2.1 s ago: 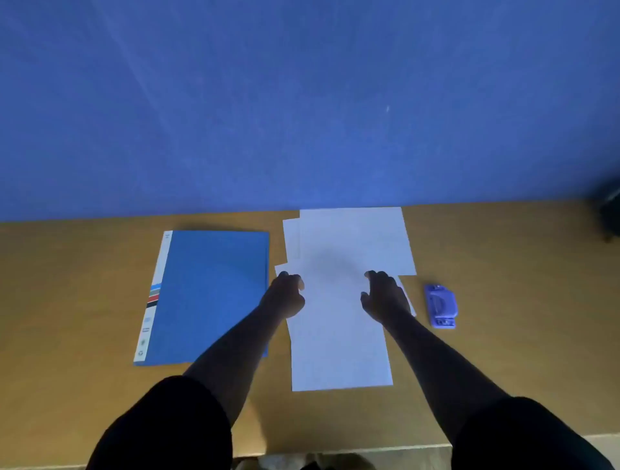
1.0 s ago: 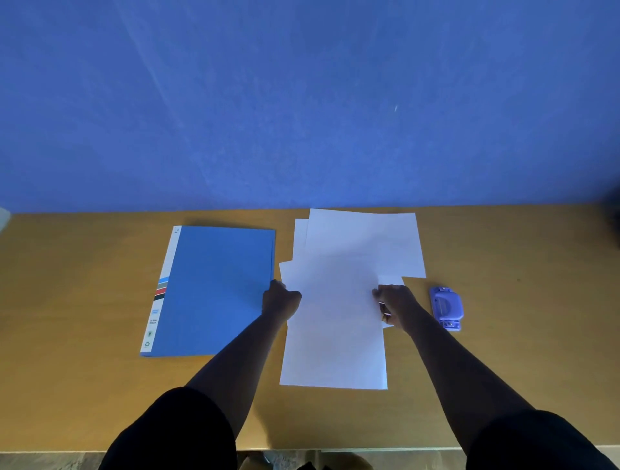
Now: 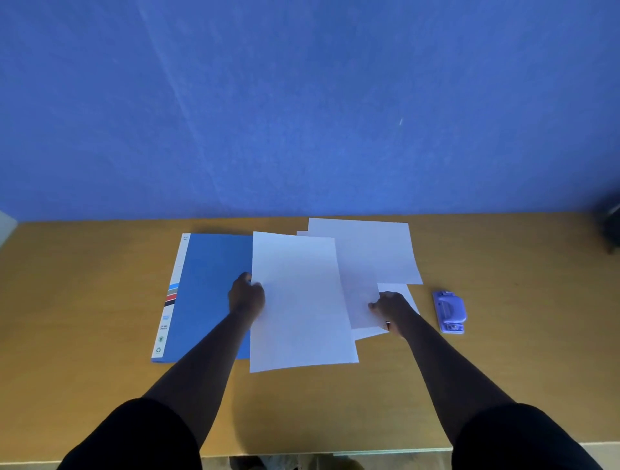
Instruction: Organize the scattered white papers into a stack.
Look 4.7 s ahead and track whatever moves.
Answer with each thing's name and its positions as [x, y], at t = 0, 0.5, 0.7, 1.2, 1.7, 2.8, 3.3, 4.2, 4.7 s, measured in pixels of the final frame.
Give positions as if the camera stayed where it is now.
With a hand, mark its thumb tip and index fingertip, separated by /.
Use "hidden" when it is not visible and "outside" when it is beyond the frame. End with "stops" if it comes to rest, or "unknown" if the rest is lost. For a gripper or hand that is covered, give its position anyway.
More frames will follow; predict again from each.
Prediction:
white paper sheets: [299, 300] [306, 316] [307, 321] [302, 319] [293, 302] [277, 302] [291, 295] [287, 291] [275, 294]
white paper sheet: [351, 291] [340, 292] [337, 293] hidden hidden hidden hidden hidden hidden
white paper sheet: [368, 250] [368, 250] [368, 250] [368, 250] [355, 253] [365, 273] [361, 287] [363, 285] [353, 247]
left hand: [252, 286]/[256, 282] [274, 299]/[274, 299] [288, 299]/[281, 299] [281, 303]/[275, 296] [279, 290]/[275, 280] [254, 287]/[248, 284] [261, 287]/[256, 283] [253, 284]/[257, 282] [243, 286]/[249, 270]
right hand: [372, 306]/[371, 305] [366, 321]/[354, 307] [366, 324]/[354, 313] [374, 311]/[372, 307] [350, 291]/[354, 263] [351, 294]/[355, 270] [371, 278]/[386, 263] [388, 278]/[395, 271] [379, 240]/[379, 234]

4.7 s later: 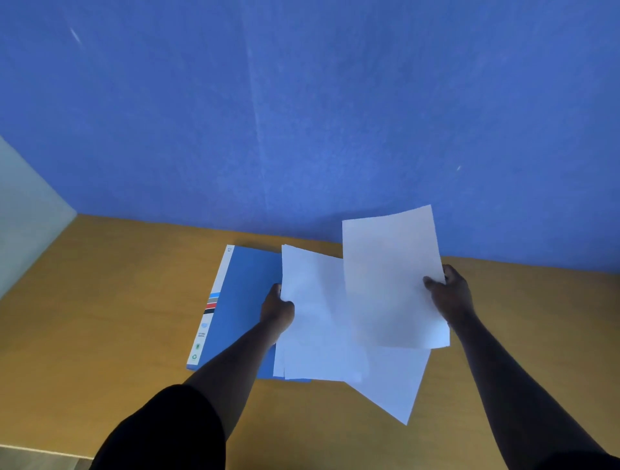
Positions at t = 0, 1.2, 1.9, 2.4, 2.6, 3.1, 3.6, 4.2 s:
white paper sheets: [316, 318] [327, 311] [314, 293] [296, 300] [296, 299] [295, 297] [317, 293] [350, 299]
white paper sheet: [394, 281] [334, 305] hidden hidden hidden hidden hidden hidden
white paper sheet: [389, 373] [389, 373] [389, 373] [390, 337] [388, 335] [390, 293] [336, 291] hidden
left hand: [285, 305]/[291, 290] [293, 285]/[302, 289] [283, 291]/[276, 270] [265, 297]/[258, 280] [265, 298]/[258, 279] [265, 293]/[258, 274] [285, 291]/[281, 271] [304, 273]/[316, 283]
right hand: [427, 279]/[426, 273] [360, 306]/[353, 298] [368, 302]/[373, 291] [372, 312]/[384, 295] [379, 310]/[391, 298] [410, 269]/[411, 263] [383, 270]/[385, 276] [380, 291]/[378, 279]

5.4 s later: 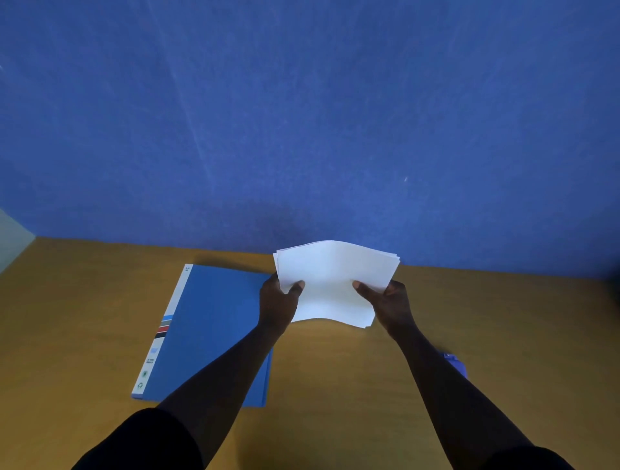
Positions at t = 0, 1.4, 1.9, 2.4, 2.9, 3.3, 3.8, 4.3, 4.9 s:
white paper sheets: [332, 283] [331, 280] [294, 262] [318, 275] [327, 293] [341, 296] [346, 297] [344, 298] [332, 295]
left hand: [301, 282]/[296, 274] [300, 282]/[296, 277] [267, 283]/[262, 274] [274, 290]/[267, 280] [274, 291]/[272, 282] [293, 303]/[291, 292] [301, 304]/[293, 295] [300, 300]/[292, 295] [294, 304]/[291, 292]
right hand: [356, 284]/[358, 276] [353, 284]/[357, 278] [355, 287]/[360, 281] [355, 296]/[358, 283] [369, 301]/[371, 292] [378, 314]/[383, 300] [381, 311]/[388, 302] [381, 307]/[388, 302] [371, 296]/[373, 287]

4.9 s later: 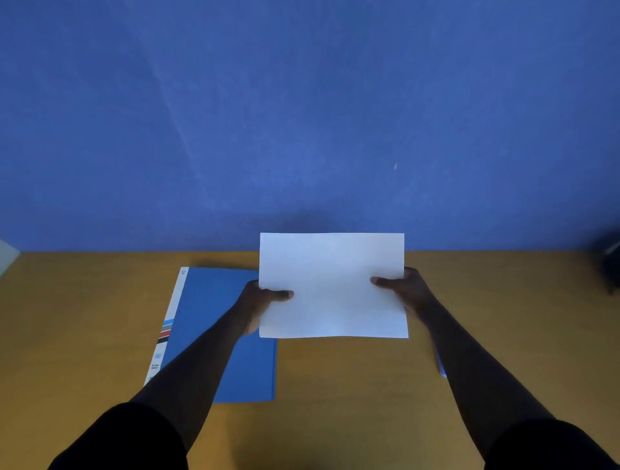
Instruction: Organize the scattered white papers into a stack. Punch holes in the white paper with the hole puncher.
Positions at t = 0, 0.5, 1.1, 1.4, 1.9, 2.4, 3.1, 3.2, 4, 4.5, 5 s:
white paper sheets: [332, 285] [327, 288] [340, 293] [341, 289] [352, 290] [325, 287] [285, 276] [283, 277] [280, 279] [293, 297] [300, 295]
purple hole puncher: [441, 365] [441, 365] [441, 365] [441, 365] [454, 356] [409, 350] [322, 342] [313, 343] [297, 349] [305, 344] [314, 339]
left hand: [296, 297]/[292, 285] [288, 303]/[287, 291] [305, 315]/[300, 299] [314, 309]/[305, 296] [324, 312]/[315, 297] [297, 311]/[289, 297] [262, 304]/[253, 293] [260, 304]/[251, 293] [258, 307]/[248, 299] [267, 311]/[259, 301] [273, 310]/[264, 299]
right hand: [370, 283]/[371, 274] [370, 287]/[370, 275] [383, 290]/[384, 278] [415, 297]/[410, 294] [444, 348]/[461, 348] [403, 338]/[406, 338] [343, 328]/[333, 328] [336, 329]/[327, 328] [322, 326]/[313, 325] [323, 320]/[313, 320] [326, 319]/[321, 317]

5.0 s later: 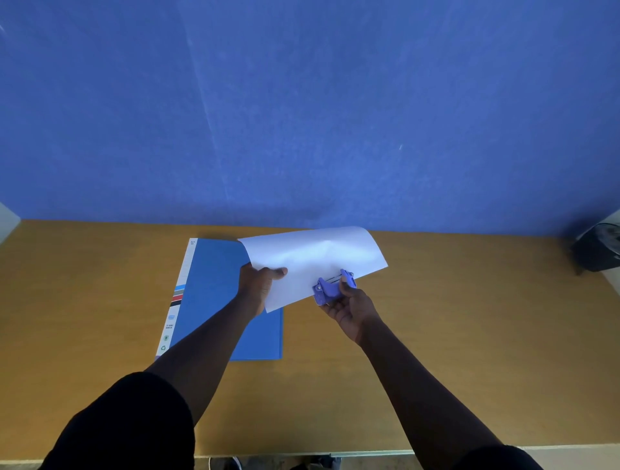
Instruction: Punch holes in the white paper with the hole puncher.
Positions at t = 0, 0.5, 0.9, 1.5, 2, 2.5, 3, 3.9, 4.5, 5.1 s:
white paper sheets: [313, 260] [310, 262] [306, 261] [300, 261] stops
purple hole puncher: [334, 288] [334, 288] [328, 288] [325, 285] [320, 284] [319, 284] [324, 285] [325, 285] [326, 284] [330, 282]
left hand: [288, 273]/[279, 262] [286, 274]/[277, 265] [284, 274]/[276, 265] [277, 274]/[269, 264] [275, 272]/[267, 263] [277, 272]/[269, 263] [277, 273]/[267, 264] [278, 273]/[270, 264] stops
right hand: [336, 281]/[330, 281] [335, 283]/[329, 281] [329, 283]/[325, 282] [327, 280]/[323, 279] [323, 279]/[319, 279] [322, 280]/[318, 278] [326, 280]/[322, 279] stops

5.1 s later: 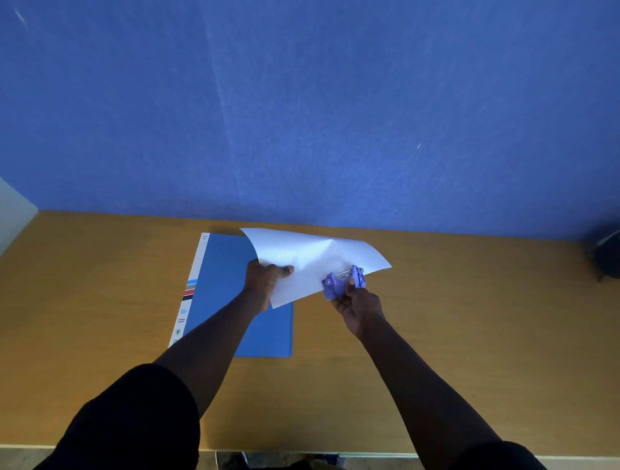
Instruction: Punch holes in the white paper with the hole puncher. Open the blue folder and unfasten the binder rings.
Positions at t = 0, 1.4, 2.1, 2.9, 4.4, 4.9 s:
white paper sheets: [313, 261] [335, 261] [328, 253] [330, 268] [351, 274] [349, 290]
purple hole puncher: [344, 283] [366, 297] [376, 293] [413, 314] stops
left hand: [294, 271]/[286, 262] [310, 270]/[303, 262] [307, 263]/[299, 257] [302, 269]/[296, 260] [304, 260]/[306, 259] [310, 290]/[311, 287]
right hand: [343, 282]/[343, 279] [371, 291]/[361, 290] [377, 299]/[371, 285] [412, 309]/[416, 318] [377, 251]/[375, 255] [377, 271]/[378, 275]

